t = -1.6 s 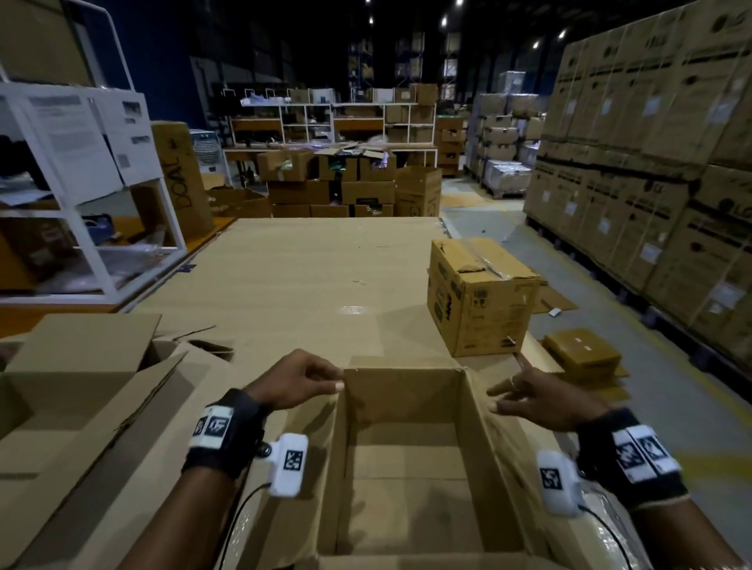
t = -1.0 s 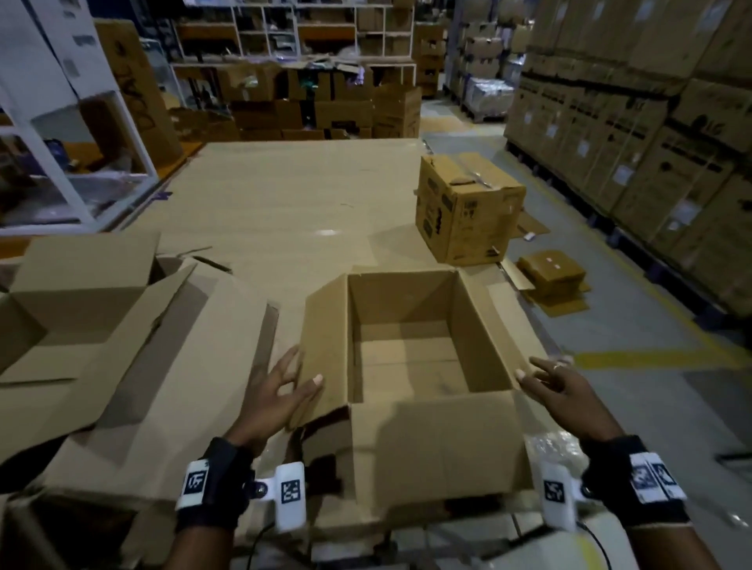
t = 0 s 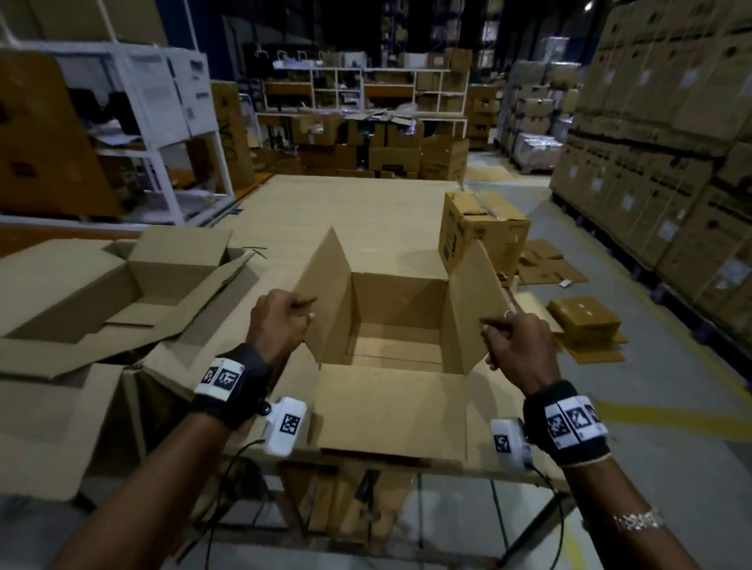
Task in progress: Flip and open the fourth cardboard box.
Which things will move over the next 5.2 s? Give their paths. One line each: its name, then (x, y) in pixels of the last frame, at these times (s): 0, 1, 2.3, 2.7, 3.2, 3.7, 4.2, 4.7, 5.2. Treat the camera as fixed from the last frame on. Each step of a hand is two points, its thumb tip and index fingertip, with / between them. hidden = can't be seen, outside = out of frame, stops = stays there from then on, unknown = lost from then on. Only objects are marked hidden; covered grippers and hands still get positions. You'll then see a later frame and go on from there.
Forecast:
plain brown cardboard box: (396, 347) (224, 259) (144, 280) (166, 303) (178, 316) (187, 314) (171, 311) (171, 314) (223, 265)
left hand: (316, 316)/(314, 299) outside outside outside outside/(6, 274) (2, 292)/(0, 270) (3, 329)/(52, 296) (9, 342)/(63, 319) outside
right hand: (487, 327)/(482, 318) (229, 211)/(219, 180) (111, 241)/(111, 232) (109, 267)/(111, 266) (132, 279)/(125, 285) (168, 301)/(166, 300) (47, 336)/(97, 305) (37, 352)/(93, 320) (54, 336)/(79, 320)

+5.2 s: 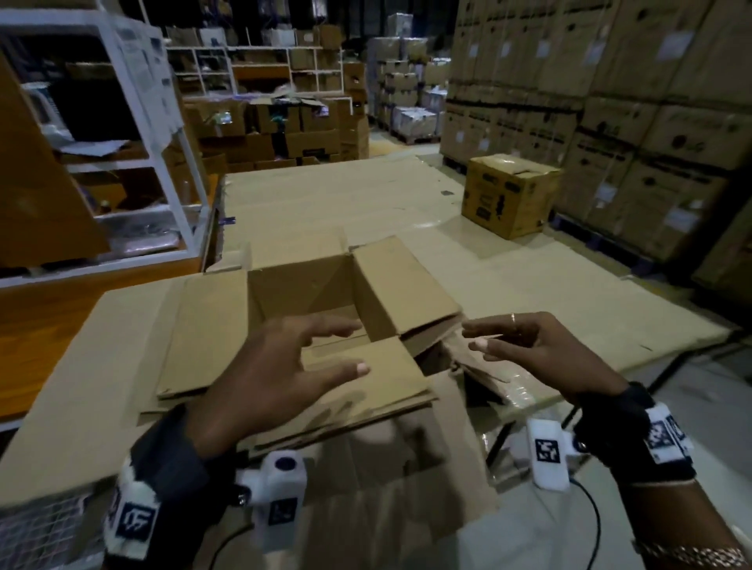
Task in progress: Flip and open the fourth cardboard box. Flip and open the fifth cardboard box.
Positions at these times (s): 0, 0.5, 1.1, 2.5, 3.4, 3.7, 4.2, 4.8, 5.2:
yellow printed cardboard box: (510, 195) (510, 195) (510, 195) (510, 195) (540, 214) (568, 239) (593, 258) (621, 260) (586, 276)
left hand: (362, 367)/(359, 324) (627, 340)/(626, 330) (637, 315)/(636, 307) (538, 185)/(509, 170) (562, 207)/(541, 186) (593, 235)/(568, 212) (615, 240)/(593, 234) (672, 313)/(645, 297) (629, 331)/(623, 319)
right hand: (478, 344)/(464, 326) (689, 370)/(676, 358) (729, 315)/(723, 307) (549, 179)/(560, 160) (588, 202)/(586, 177) (625, 226)/(619, 198) (657, 234)/(644, 222) (719, 303)/(703, 297) (651, 330)/(654, 325)

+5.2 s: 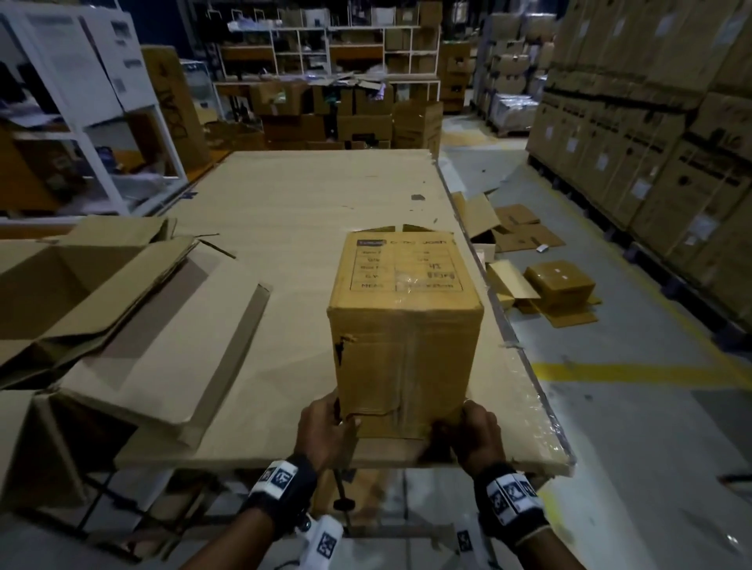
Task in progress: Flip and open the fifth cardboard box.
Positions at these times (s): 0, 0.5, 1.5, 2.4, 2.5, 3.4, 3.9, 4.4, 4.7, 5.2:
yellow printed cardboard box: (404, 331) (404, 323) (415, 356) (408, 319) (405, 320) (408, 312) (412, 312) (415, 290) (408, 294) (420, 287)
left hand: (362, 417)/(364, 399) (363, 344)/(344, 304) (370, 454)/(355, 374) (358, 382)/(351, 337) (338, 359)/(336, 321) (401, 256)/(410, 248) (461, 274)/(472, 276) (449, 261)/(461, 255) (449, 257)/(456, 257) (393, 244)/(396, 234)
right hand: (436, 425)/(451, 420) (441, 338)/(455, 317) (455, 454)/(468, 393) (441, 382)/(468, 353) (447, 361)/(471, 337) (450, 297)/(463, 265) (470, 312)/(465, 308) (458, 288)/(459, 260) (453, 302)/(449, 277) (426, 299)/(422, 274)

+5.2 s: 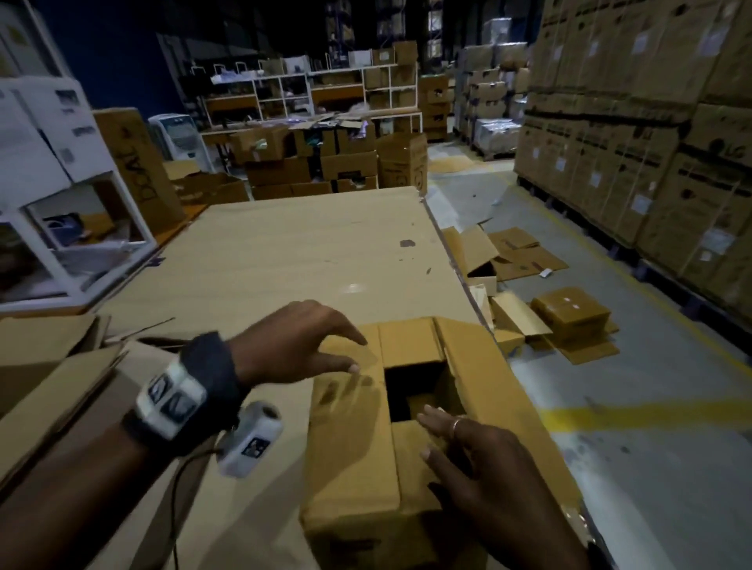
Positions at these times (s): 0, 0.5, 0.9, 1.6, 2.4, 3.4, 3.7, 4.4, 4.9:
yellow printed cardboard box: (411, 435) (374, 458) (340, 471) (387, 436) (369, 448) (360, 492) (366, 483) (361, 477) (357, 491)
left hand: (367, 368)/(373, 343) (358, 542)/(291, 407) (260, 479)/(153, 423) (308, 442)/(289, 415) (324, 435)/(313, 392) outside/(359, 552) (381, 533)/(385, 500) (343, 512)/(352, 513) (320, 446)/(323, 439)
right hand: (422, 454)/(412, 412) (410, 468)/(355, 425) (312, 412)/(264, 405) (329, 387)/(309, 382) (371, 413)/(351, 390) outside/(420, 538) (396, 536)/(384, 489) (445, 519)/(426, 495) (440, 445)/(427, 420)

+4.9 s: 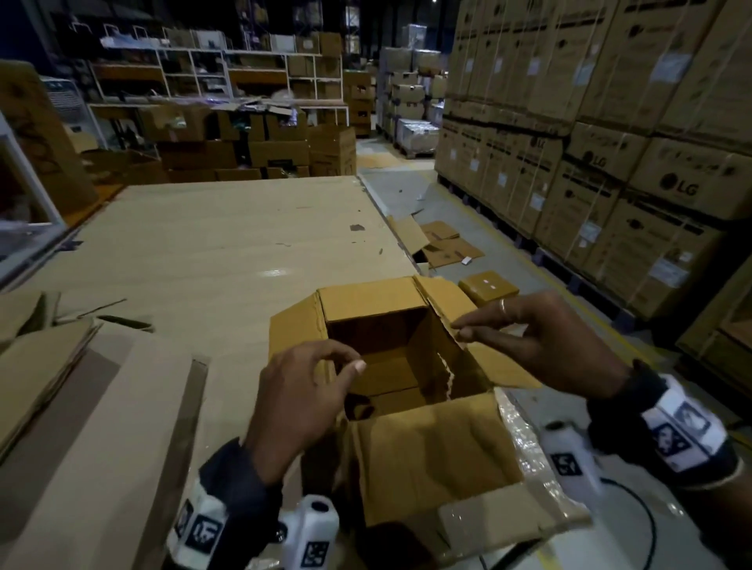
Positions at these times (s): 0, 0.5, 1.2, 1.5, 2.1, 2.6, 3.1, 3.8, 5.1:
yellow printed cardboard box: (399, 394) (402, 382) (380, 331) (381, 350) (392, 368) (398, 365) (403, 387) (416, 372) outside
left hand: (364, 365)/(365, 360) (380, 325)/(365, 334) (350, 280)/(351, 263) (341, 295)/(344, 288) (335, 297)/(334, 291) (318, 302)/(302, 286) (279, 387)/(273, 369) (350, 373)/(342, 349) unknown
right hand: (469, 342)/(455, 329) (376, 319)/(391, 323) (376, 271)/(362, 266) (375, 291)/(360, 286) (383, 287)/(386, 284) (412, 289)/(408, 286) (496, 346)/(497, 336) (491, 348)/(487, 334) (231, 314)/(214, 214)

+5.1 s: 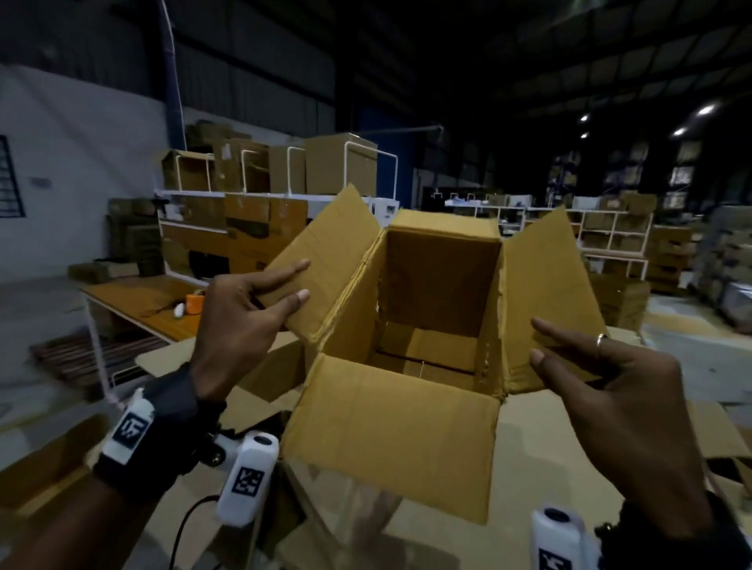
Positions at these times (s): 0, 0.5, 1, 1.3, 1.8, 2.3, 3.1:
yellow printed cardboard box: (423, 341) (236, 282) (249, 299) (246, 299) (245, 312) (264, 345) (272, 356)
left hand: (311, 297)/(308, 260) (146, 254)/(145, 231) (187, 283)/(191, 272) (190, 284)/(194, 274) (206, 287)/(212, 279) (230, 319)/(238, 312) (226, 332)/(236, 323)
right hand: (541, 361)/(548, 320) (308, 291)/(316, 259) (292, 311)/(300, 293) (283, 305)/(289, 289) (279, 297)/(285, 281) (298, 324)/(301, 321) (313, 356)/(311, 351)

